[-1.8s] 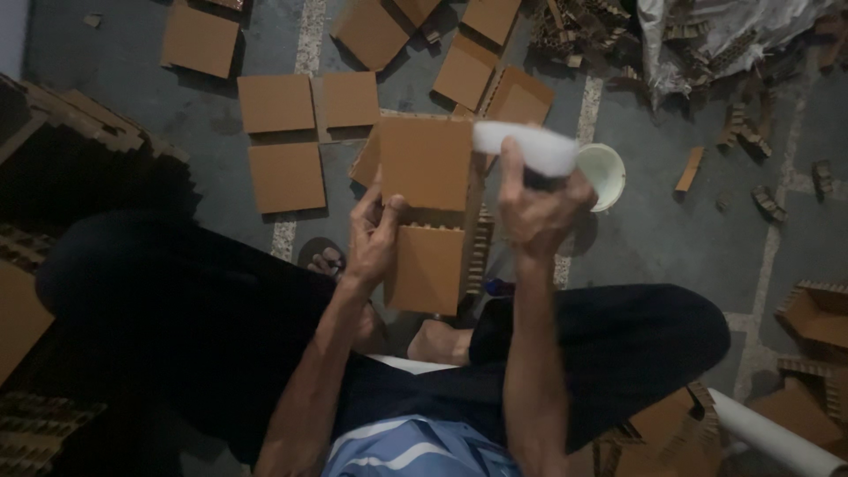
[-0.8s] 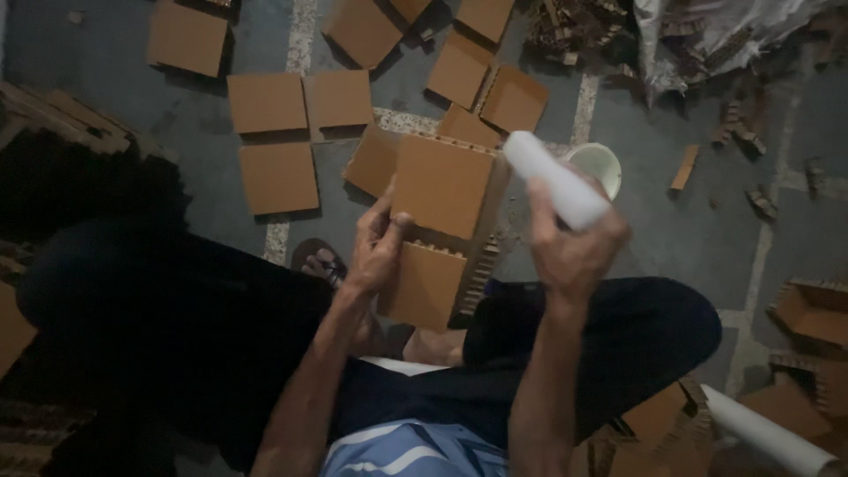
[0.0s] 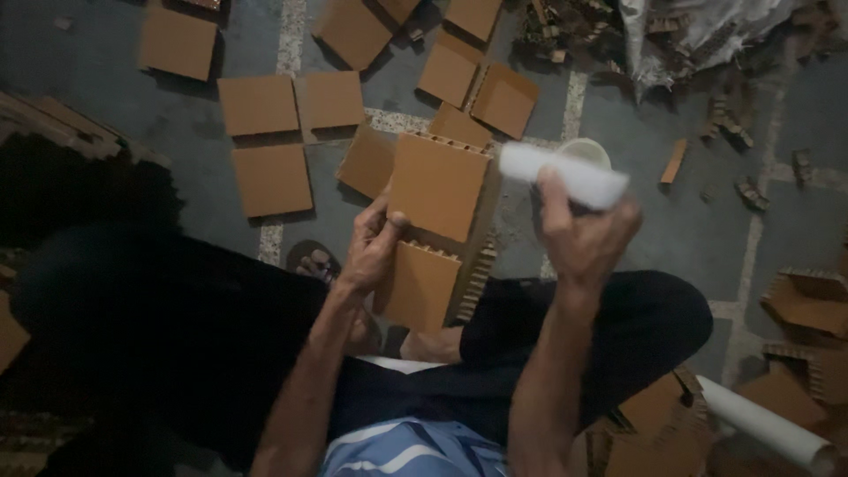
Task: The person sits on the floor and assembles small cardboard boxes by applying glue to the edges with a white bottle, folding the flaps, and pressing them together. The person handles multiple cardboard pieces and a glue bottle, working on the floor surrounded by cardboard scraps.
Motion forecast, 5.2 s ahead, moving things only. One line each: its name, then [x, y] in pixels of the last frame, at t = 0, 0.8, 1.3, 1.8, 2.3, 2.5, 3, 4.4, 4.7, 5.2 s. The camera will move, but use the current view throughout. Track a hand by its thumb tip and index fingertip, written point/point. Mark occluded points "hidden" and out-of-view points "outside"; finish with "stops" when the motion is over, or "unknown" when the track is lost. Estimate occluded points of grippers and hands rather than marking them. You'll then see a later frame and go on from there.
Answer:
white foam glue applicator: [563, 175] [526, 247] [546, 213] [565, 181] [496, 291] [515, 297] [590, 175] [492, 171] [484, 184] [494, 164]
three-panel honeycomb cardboard piece: [435, 232] [429, 232] [435, 236] [436, 235] [416, 213] [396, 200] [381, 198] [415, 175] [413, 175] [420, 178]
left hand: [401, 215]/[407, 178] [398, 213]/[408, 183] [403, 216]/[405, 180] [407, 216]/[412, 182] [378, 199]/[388, 170] [354, 183]/[366, 164] [310, 178]/[338, 159] [397, 209]/[416, 199] [392, 211]/[410, 198] [392, 212]/[420, 198]
right hand: [544, 189]/[573, 180] [522, 244]/[533, 236] [527, 217]/[544, 204] [548, 188]/[570, 182] [483, 292]/[492, 281] [509, 293]/[518, 287] [580, 175]/[598, 174] [477, 172]/[495, 157] [470, 191]/[487, 175] [482, 177]/[498, 162]

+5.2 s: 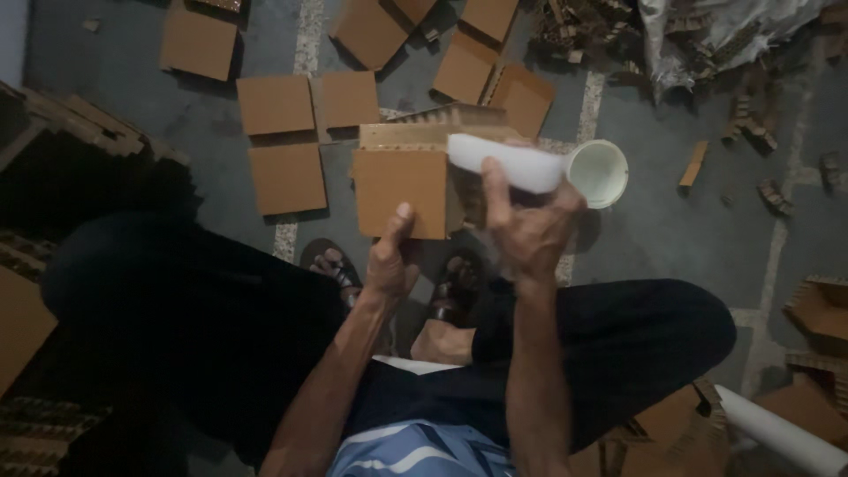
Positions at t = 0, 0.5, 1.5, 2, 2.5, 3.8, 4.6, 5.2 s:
white foam glue applicator: [506, 163] [514, 196] [626, 176] [606, 167] [603, 185] [504, 164] [485, 235] [504, 177]
three-panel honeycomb cardboard piece: [431, 175] [441, 174] [394, 157] [413, 166] [420, 171] [406, 167] stops
left hand: [402, 208]/[430, 195] [396, 205]/[424, 190] [341, 178]/[362, 159] [343, 174]/[376, 153] [347, 175]/[390, 161] [366, 190]/[403, 176] [354, 187]/[396, 174] [361, 192]/[399, 176]
right hand: [494, 176]/[511, 161] [498, 207]/[515, 186] [616, 170]/[632, 177] [598, 167]/[615, 173] [607, 180]/[607, 189] [487, 164]/[516, 150] [475, 240]/[488, 224] [487, 183]/[494, 172]

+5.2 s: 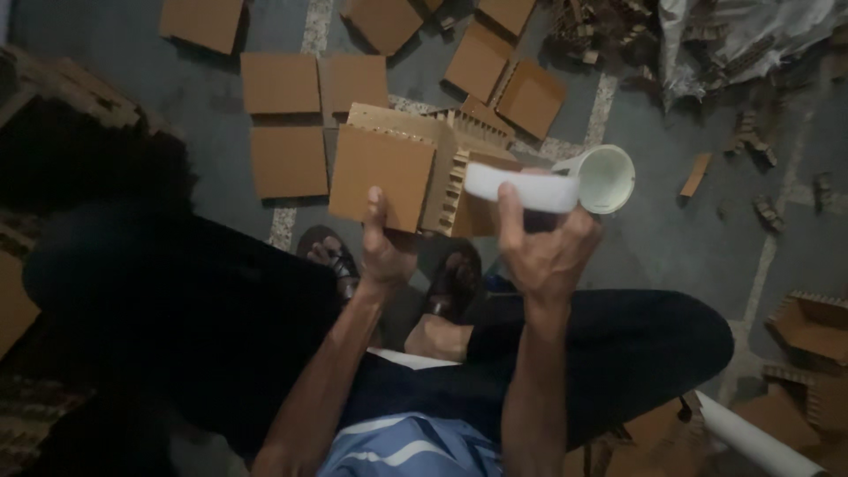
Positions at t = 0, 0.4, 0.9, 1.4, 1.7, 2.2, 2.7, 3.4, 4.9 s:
white foam glue applicator: [522, 188] [497, 270] [640, 204] [535, 192] [515, 199] [569, 201] [519, 192] [620, 174] [524, 249]
three-panel honeycomb cardboard piece: [424, 172] [433, 169] [439, 195] [438, 221] [444, 220] [457, 150] [451, 138] [448, 157] [442, 180]
left hand: [371, 193]/[410, 178] [367, 187]/[407, 172] [377, 191]/[406, 173] [367, 184]/[405, 169] [367, 178]/[411, 166] [372, 194]/[405, 182] [445, 201]/[434, 172] [403, 190]/[411, 171] [435, 196]/[427, 183]
right hand: [504, 193]/[512, 182] [491, 269]/[506, 254] [624, 204]/[650, 191] [545, 209]/[525, 188] [528, 220]/[510, 192] [551, 194]/[549, 181] [467, 199]/[539, 191] [619, 170]/[625, 179] [510, 248]/[534, 230]

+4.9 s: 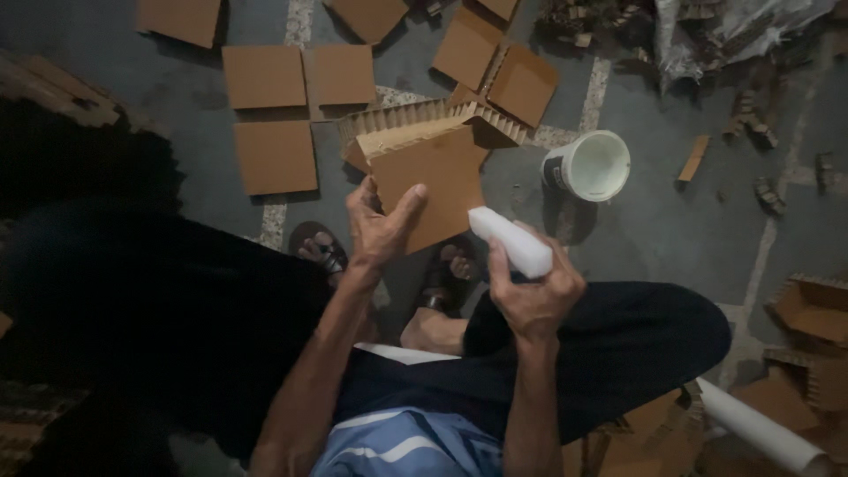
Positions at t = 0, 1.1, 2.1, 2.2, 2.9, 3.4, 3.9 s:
white foam glue applicator: [510, 241] [502, 225] [532, 262] [567, 240] [525, 203] [458, 204] [542, 203]
three-panel honeycomb cardboard piece: [427, 172] [435, 183] [443, 186] [450, 188] [451, 202] [444, 209] [448, 199]
left hand: [420, 189]/[412, 175] [429, 200]/[424, 188] [430, 202]/[424, 178] [434, 214]/[430, 184] [443, 228]/[445, 207] stops
right hand: [496, 240]/[520, 222] [490, 227]/[507, 210] [517, 264]/[533, 256] [547, 251]/[566, 240] [510, 200]/[518, 180] [450, 198]/[452, 174] [529, 200]/[542, 183]

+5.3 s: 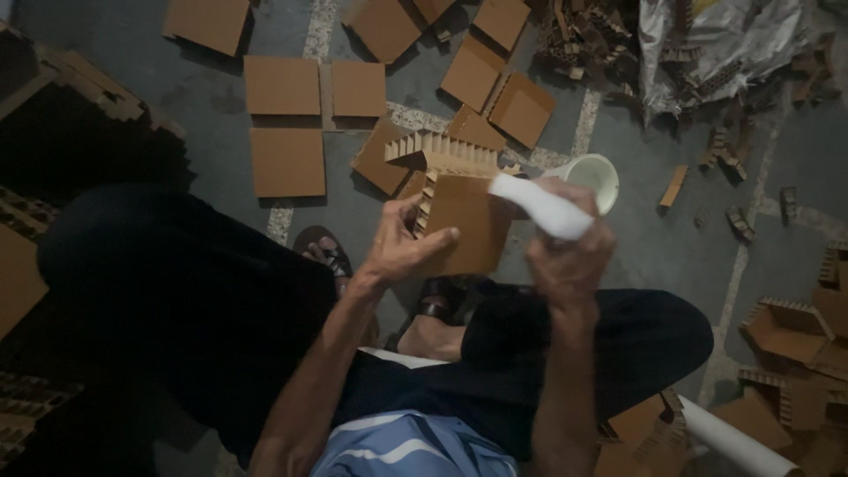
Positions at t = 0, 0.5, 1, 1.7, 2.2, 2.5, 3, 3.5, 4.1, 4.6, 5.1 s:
white foam glue applicator: [541, 207] [549, 193] [560, 234] [535, 225] [509, 244] [500, 246] [491, 247] [488, 247] [532, 244] [621, 235] [720, 167]
three-panel honeycomb cardboard piece: [461, 205] [451, 191] [445, 180] [451, 178] [345, 75] [229, 74] [251, 69] stops
three-panel honeycomb cardboard piece: [305, 118] [305, 118] [305, 118] [305, 118] [305, 118] [305, 118] [305, 118] [286, 137] [298, 178] [484, 135] [538, 192]
left hand: [453, 233]/[454, 204] [444, 219]/[442, 192] [433, 208]/[430, 187] [437, 209]/[433, 182] [329, 90]/[303, 71] [256, 92]/[244, 84] [264, 130]/[251, 136] [248, 143]/[213, 152] [277, 200]/[113, 118] [435, 238]/[349, 139] [464, 278]/[391, 164]
right hand: [532, 204]/[545, 185] [530, 200]/[556, 187] [533, 238]/[563, 232] [517, 236]/[541, 222] [496, 250]/[522, 246] [487, 251]/[510, 247] [480, 252]/[498, 247] [478, 253]/[497, 248] [521, 244]/[539, 241] [607, 227]/[598, 211] [619, 217]/[701, 161]

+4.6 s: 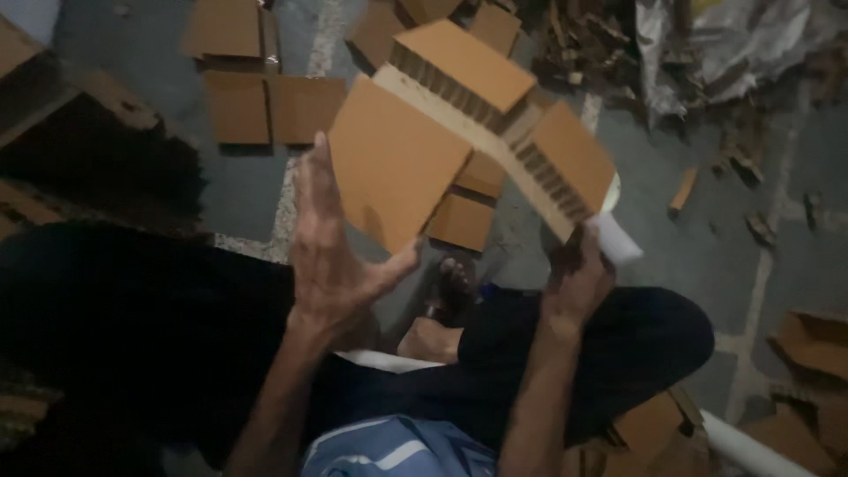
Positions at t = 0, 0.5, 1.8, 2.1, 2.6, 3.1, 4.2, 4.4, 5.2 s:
white foam glue applicator: [615, 238] [704, 165] [639, 186] [597, 209] [497, 233] [519, 194] [509, 293] [527, 240] [639, 185]
three-panel honeycomb cardboard piece: [457, 139] [521, 196] [442, 153] [428, 151] [415, 151] [427, 161] [419, 156] [425, 160] [406, 159]
left hand: [412, 242]/[315, 145] [446, 283]/[360, 170] [406, 191]/[371, 135] [400, 188]/[370, 133] [396, 196]/[366, 138] [401, 203]/[390, 151] [393, 198]/[388, 149] [400, 204]/[395, 153] [382, 201]/[387, 175]
right hand: [598, 231]/[591, 215] [601, 218]/[687, 159] [636, 187]/[639, 196] [606, 197]/[599, 205] [487, 241]/[501, 231] [514, 202]/[519, 196] [502, 290]/[506, 277] [517, 239]/[523, 228] [629, 183]/[639, 185]

